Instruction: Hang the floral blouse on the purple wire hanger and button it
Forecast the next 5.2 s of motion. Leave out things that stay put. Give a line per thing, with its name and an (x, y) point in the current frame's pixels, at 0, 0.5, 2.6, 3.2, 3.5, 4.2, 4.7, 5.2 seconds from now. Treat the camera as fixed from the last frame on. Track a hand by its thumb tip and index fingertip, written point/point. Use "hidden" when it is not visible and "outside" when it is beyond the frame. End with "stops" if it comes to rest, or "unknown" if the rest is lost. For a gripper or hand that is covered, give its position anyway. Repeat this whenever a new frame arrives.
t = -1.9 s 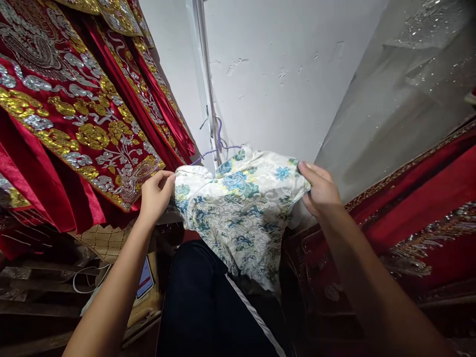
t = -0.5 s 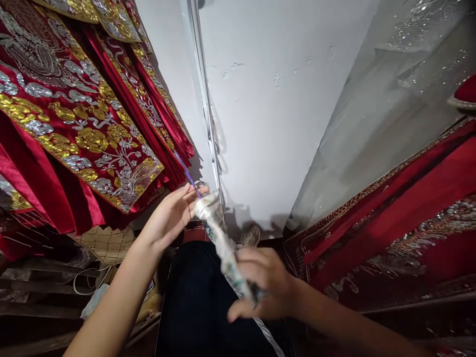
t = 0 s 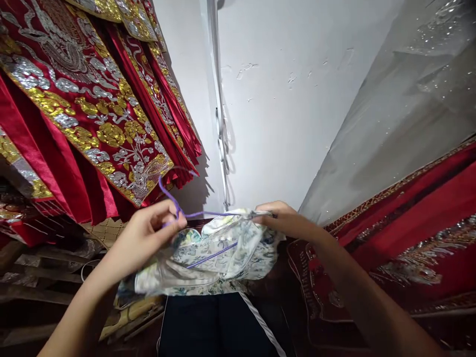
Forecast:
white floral blouse: (216, 260) (231, 209) (236, 215) (229, 215) (228, 216) (227, 215) (225, 209) (231, 210)
purple wire hanger: (186, 218) (215, 150) (212, 175) stops
left hand: (188, 223)/(181, 225) (196, 204)/(197, 184) (238, 263)/(238, 256) (229, 250)/(230, 254) (230, 250)/(231, 252) (224, 182)/(228, 177) (216, 182)/(219, 184) (167, 209)/(168, 209)
right hand: (255, 219)/(255, 221) (271, 154)/(265, 162) unknown

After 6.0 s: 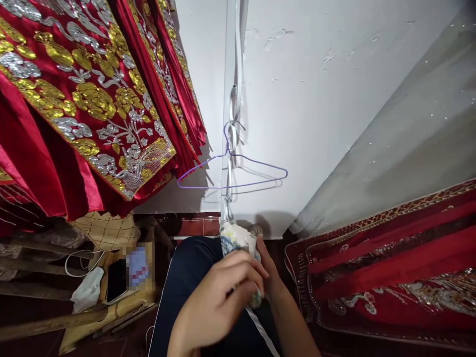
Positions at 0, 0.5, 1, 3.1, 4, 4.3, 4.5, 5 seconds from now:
white floral blouse: (239, 246) (258, 302) (234, 232) (251, 220) (205, 301) (232, 231) (234, 207) (229, 214)
purple wire hanger: (231, 169) (231, 169) (231, 169) (233, 158) (194, 196) (252, 172) (263, 148) (253, 162)
left hand: (255, 278)/(264, 297) (252, 272)/(269, 283) (195, 234)/(197, 235) (191, 176)/(189, 182) (206, 156)/(237, 181) unknown
right hand: (255, 233)/(235, 248) (251, 301)/(245, 302) unknown

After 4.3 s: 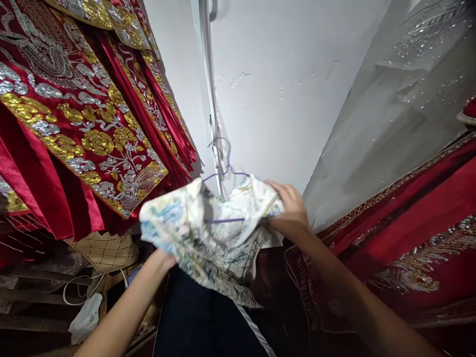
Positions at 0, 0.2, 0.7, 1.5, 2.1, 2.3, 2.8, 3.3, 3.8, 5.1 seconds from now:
white floral blouse: (219, 238) (219, 216) (218, 223) (215, 228) (226, 218) (219, 220) (229, 225) (227, 225) (217, 225) (241, 273)
purple wire hanger: (225, 184) (232, 164) (219, 178) stops
right hand: (267, 212)/(264, 182) (269, 195)/(267, 166) (241, 245)/(238, 254) (232, 251)/(235, 264) (230, 268)/(231, 279) (238, 222)/(238, 232) (223, 206)/(219, 217) (218, 207)/(223, 219) (229, 254)/(231, 266) (226, 262)/(220, 256)

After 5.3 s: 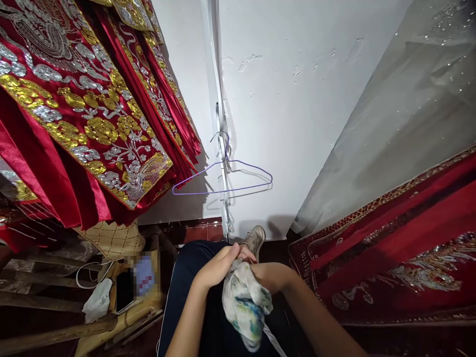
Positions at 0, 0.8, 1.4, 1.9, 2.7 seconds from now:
white floral blouse: (245, 300) (231, 240) (227, 235) (232, 236) (249, 231)
purple wire hanger: (225, 175) (225, 175) (240, 177) (240, 179) (236, 172)
left hand: (241, 243)/(255, 267) (208, 236)/(198, 249) (185, 202)/(179, 213) (199, 188)/(204, 185) (203, 192)/(205, 196)
right hand: (241, 296)/(236, 265) (243, 200)/(240, 201) (262, 211)/(266, 212) (259, 217)/(254, 214) (281, 197)/(275, 185)

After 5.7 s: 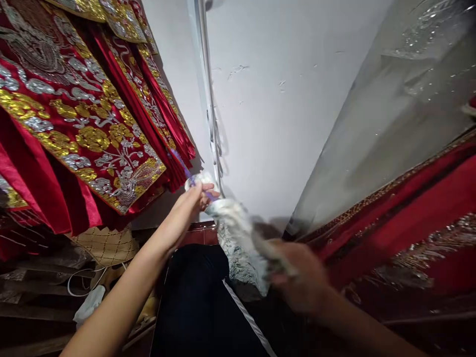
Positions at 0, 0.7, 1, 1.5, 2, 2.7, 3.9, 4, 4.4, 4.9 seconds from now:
white floral blouse: (239, 243) (213, 258) (228, 208) (238, 226) (223, 217) (225, 218) (214, 218) (215, 214) (219, 220) (228, 222)
purple wire hanger: (195, 185) (182, 203) (202, 157) (208, 179) stops
left hand: (203, 183)/(215, 188) (173, 205)/(172, 201) (193, 218)/(197, 205) (230, 250)/(226, 259) (235, 266)/(236, 272) (233, 273)/(234, 252) (228, 257)/(232, 254) (221, 233)/(223, 220) (194, 199)/(197, 198) (188, 235)/(193, 236)
right hand: (249, 334)/(226, 280) (253, 199)/(257, 213) (268, 156)/(264, 163) (291, 194)/(289, 193) (234, 255)/(237, 269) (236, 260)/(239, 276) (228, 204)/(223, 215) (227, 206)/(221, 218) (227, 218)/(227, 230) (234, 243)/(237, 255)

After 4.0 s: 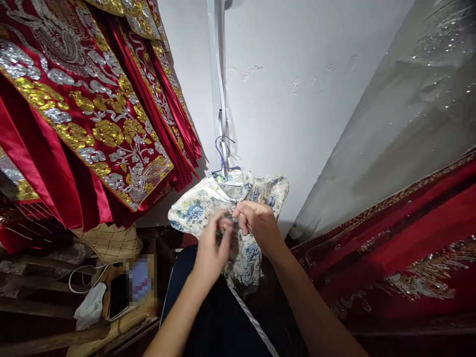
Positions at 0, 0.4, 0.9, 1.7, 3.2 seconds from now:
white floral blouse: (227, 213) (231, 220) (236, 222) (241, 258) (226, 241)
left hand: (232, 233)/(234, 220) (207, 197)/(210, 197) (195, 235)/(199, 236) (235, 239)/(238, 241) (175, 236)/(174, 244)
right hand: (239, 206)/(234, 218) (237, 218)/(237, 231) (243, 243)/(246, 256) (231, 244)/(232, 241) (243, 199)/(244, 205)

